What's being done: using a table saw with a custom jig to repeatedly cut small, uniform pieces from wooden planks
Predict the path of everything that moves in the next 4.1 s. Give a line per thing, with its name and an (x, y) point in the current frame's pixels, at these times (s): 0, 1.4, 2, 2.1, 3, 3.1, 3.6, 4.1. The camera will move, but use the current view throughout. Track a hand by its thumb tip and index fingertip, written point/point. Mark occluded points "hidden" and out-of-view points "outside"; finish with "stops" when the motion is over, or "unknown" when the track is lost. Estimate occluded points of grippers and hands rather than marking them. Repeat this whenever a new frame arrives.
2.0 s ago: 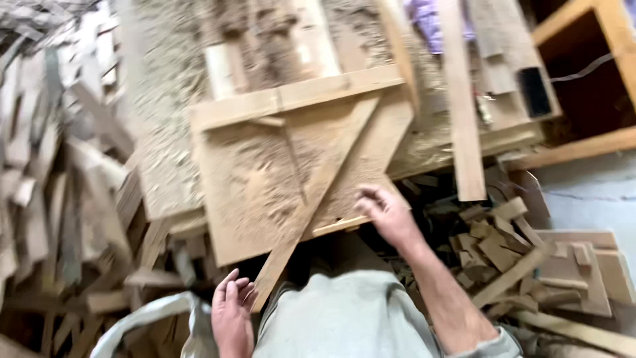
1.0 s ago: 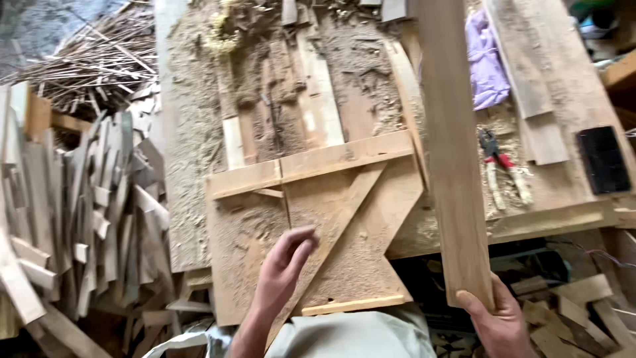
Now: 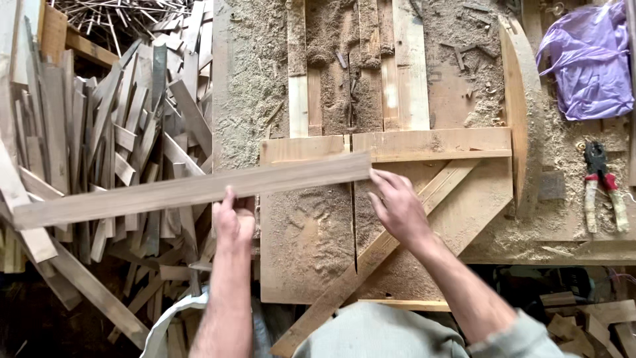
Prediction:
wooden crosscut sled jig: (378, 217) (377, 212) (380, 184) (381, 178) (379, 226) stops
light striped wooden plank: (194, 190) (203, 146) (210, 113) (209, 107) (206, 155) (206, 155) (262, 154) (275, 155)
left hand: (230, 188)/(222, 192) (317, 174)/(326, 149) (319, 149)/(326, 124) (318, 143)/(325, 119) (323, 182)/(328, 158) (326, 176)/(328, 159) (387, 168)/(389, 159) (394, 171)/(395, 161)
right hand: (370, 196)/(370, 174) (357, 174)/(351, 157) (406, 141)/(408, 130) (407, 136)/(408, 126) (412, 172)/(407, 167) (425, 187)/(419, 179) (457, 207)/(453, 199) (398, 170)/(394, 129)

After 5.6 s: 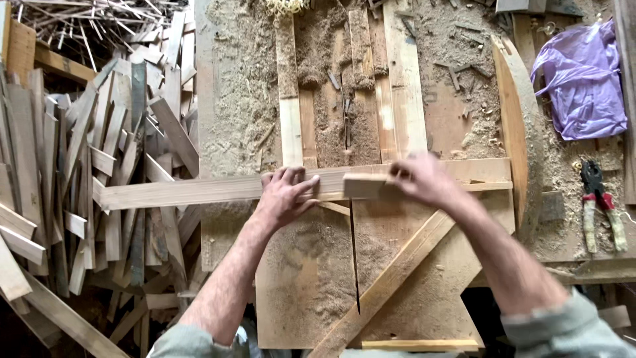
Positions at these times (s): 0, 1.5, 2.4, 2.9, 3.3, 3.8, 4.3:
wooden crosscut sled jig: (381, 254) (375, 196) (380, 247) stops
light striped wooden plank: (224, 190) (295, 135) (254, 184) (255, 185) (249, 183) (318, 174) (320, 175)
short light wood piece: (383, 186) (336, 303) stops
short light wood piece: hidden hidden (340, 206) (349, 274) stops
left hand: (313, 204)/(317, 180) (300, 157)/(307, 131) (312, 194)/(319, 172) (315, 189)/(320, 173) (320, 178)/(318, 165) (391, 168)/(385, 160) (386, 164)/(385, 153)
right hand: (391, 184)/(392, 175) (385, 147)/(379, 115) (378, 216)/(373, 205) (402, 273)/(401, 266) (406, 275)/(399, 267) (429, 276)/(421, 268) (401, 186)/(402, 148)

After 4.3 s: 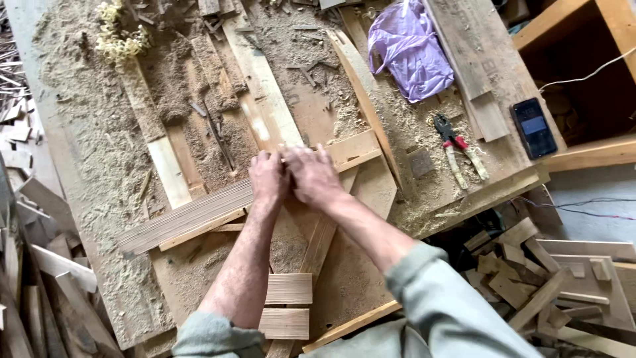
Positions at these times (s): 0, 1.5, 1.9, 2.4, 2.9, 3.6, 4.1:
wooden crosscut sled jig: (283, 254) (264, 193) (282, 230) (287, 254) stops
light striped wooden plank: (219, 206) (194, 148) (175, 201) (206, 211) (213, 208) (207, 204) (227, 198)
short light wood piece: hidden hidden (275, 162) (306, 210) (310, 243) (281, 318) (265, 263)
left hand: (286, 171)/(280, 162) (180, 185)/(174, 156) (195, 222)/(190, 192) (221, 215)/(223, 199) (229, 217)/(229, 200) (224, 219)/(227, 194) (224, 215)/(216, 197)
right hand: (297, 189)/(283, 154) (266, 141)/(251, 117) (277, 166)/(272, 142) (316, 226)/(317, 218) (313, 247)/(309, 253) (293, 304)/(289, 294) (312, 284)/(305, 276)

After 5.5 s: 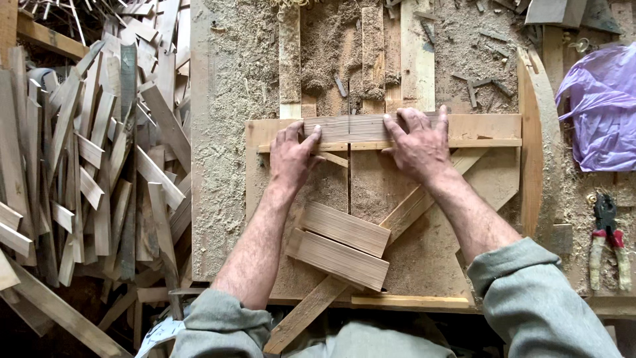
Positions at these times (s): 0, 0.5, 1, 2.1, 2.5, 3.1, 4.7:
wooden crosscut sled jig: (378, 204) (374, 192) (379, 225) (382, 261) stops
light striped wooden plank: (363, 128) (362, 122) (366, 156) (369, 316) (354, 298) outside hidden
short light wood piece: (344, 229) (344, 229) (344, 229) (344, 229) (331, 274) (233, 345) hidden
short light wood piece: (342, 261) (342, 261) (342, 261) (342, 261) (328, 303) outside hidden
left hand: (317, 160)/(317, 131) (312, 148)/(315, 129) (319, 179)/(319, 156) (329, 320)/(326, 318) (336, 298)/(315, 290) outside outside
right hand: (396, 143)/(387, 117) (392, 140)/(384, 116) (387, 165)/(386, 138) (386, 289)/(387, 272) (345, 303)/(357, 281) outside outside

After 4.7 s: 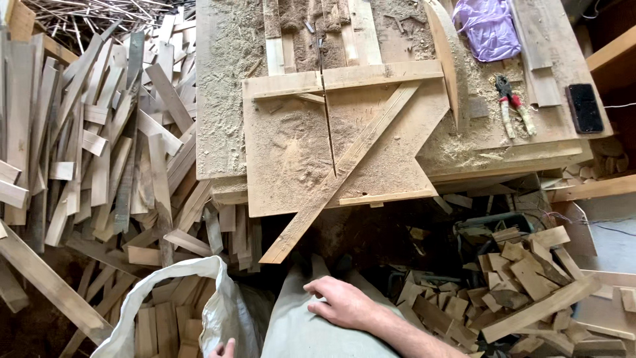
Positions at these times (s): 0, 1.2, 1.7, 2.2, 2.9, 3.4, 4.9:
wooden crosscut sled jig: (346, 134) (346, 134) (346, 134) (346, 134) (346, 134) (346, 134) (336, 95)
gray weathered plank: hidden (548, 5) (549, 9) (501, 11) (347, 28) (250, 69) (248, 34)
right hand: (310, 306)/(307, 290) (510, 109)/(510, 102) (525, 72)/(548, 47) (483, 88)/(503, 66) (407, 110)/(402, 104) (320, 90)/(326, 88) (355, 63)/(355, 57)

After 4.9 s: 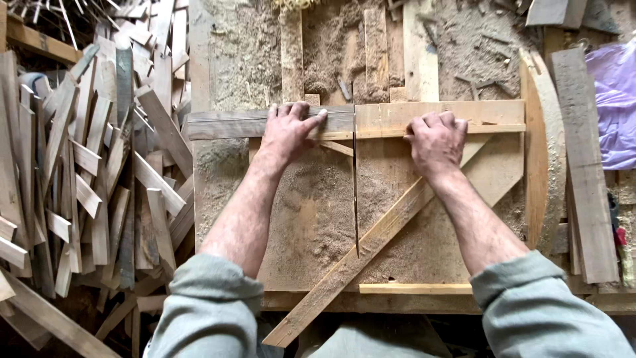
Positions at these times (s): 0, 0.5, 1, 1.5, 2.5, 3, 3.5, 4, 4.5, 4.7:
wooden crosscut sled jig: (383, 194) (383, 274) (379, 276) (386, 269) (387, 284) (387, 284) (389, 285) (386, 224) (392, 248) (396, 283)
gray weathered plank: (270, 122) (277, 206) (359, 201) (359, 198) (314, 210) (402, 205) (405, 208) (400, 146) (406, 167) (405, 185)
short gray wood piece: hidden hidden hidden hidden (401, 188) (353, 318) stops
left hand: (310, 147)/(324, 116) (321, 223)/(327, 193) (402, 209)/(406, 188) (311, 219)/(320, 189) (310, 225)/(316, 200) (390, 214)/(394, 199) (323, 229)/(315, 207) (309, 169)/(302, 164) (310, 189)/(305, 186) (306, 243)/(304, 229)
right hand: (412, 136)/(415, 131) (417, 223)/(415, 215) (440, 230)/(445, 213) (398, 209)/(391, 178) (406, 190)/(408, 182) (406, 273)/(407, 260) (392, 220)/(388, 191) (400, 158)/(387, 136) (391, 185)/(387, 156) (404, 182)/(408, 173)

